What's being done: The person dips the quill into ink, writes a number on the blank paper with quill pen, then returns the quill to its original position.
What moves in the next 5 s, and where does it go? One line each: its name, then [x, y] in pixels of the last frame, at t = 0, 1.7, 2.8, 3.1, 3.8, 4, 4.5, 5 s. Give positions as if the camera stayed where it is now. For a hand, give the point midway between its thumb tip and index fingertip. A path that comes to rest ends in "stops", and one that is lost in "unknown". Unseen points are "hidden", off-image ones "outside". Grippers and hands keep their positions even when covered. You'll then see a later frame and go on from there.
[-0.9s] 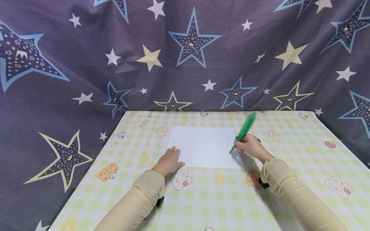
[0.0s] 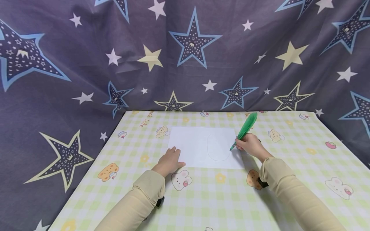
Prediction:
green feather quill pen: [246, 128] [243, 127] [240, 127] [239, 126] [236, 125] [235, 125] [233, 125] [232, 125]
right hand: [231, 141] [229, 139] [226, 138] [225, 137] [223, 137] [223, 137] [221, 136] [219, 136]

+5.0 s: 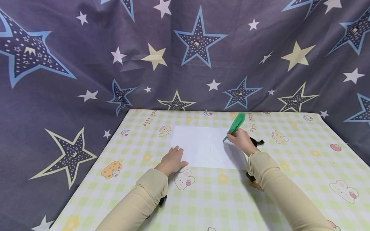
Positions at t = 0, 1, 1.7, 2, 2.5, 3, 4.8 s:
green feather quill pen: [235, 125] [233, 125] [233, 125] [232, 125] [231, 126] [229, 126] [224, 127]
right hand: [223, 136] [221, 135] [219, 135] [219, 135] [219, 135] [217, 136] [213, 137]

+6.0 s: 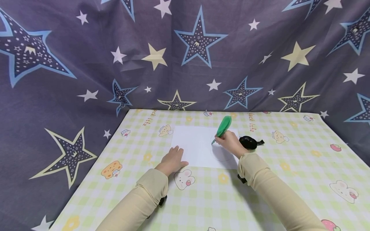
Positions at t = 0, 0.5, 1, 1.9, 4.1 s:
green feather quill pen: [223, 128] [222, 128] [222, 128] [221, 129] [255, 118]
right hand: [211, 138] [210, 139] [210, 139] [210, 139] [237, 127]

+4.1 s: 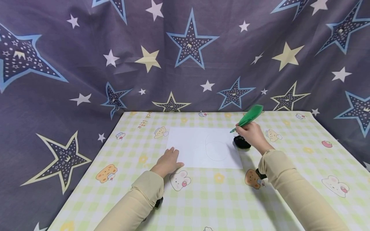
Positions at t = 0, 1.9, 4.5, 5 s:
green feather quill pen: [247, 117] [274, 120] [258, 149] [261, 151]
right hand: [231, 127] [254, 127] [253, 135] [252, 136]

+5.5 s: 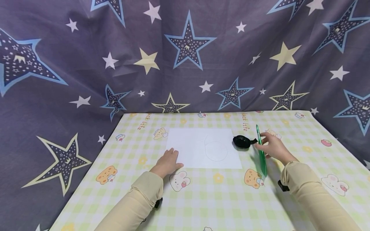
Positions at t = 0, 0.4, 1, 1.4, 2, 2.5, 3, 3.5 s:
green feather quill pen: [262, 154] [262, 156] [262, 159] [263, 161] stops
right hand: [251, 139] [250, 142] [249, 147] [250, 149] [249, 151] [249, 151] [249, 151] [251, 148]

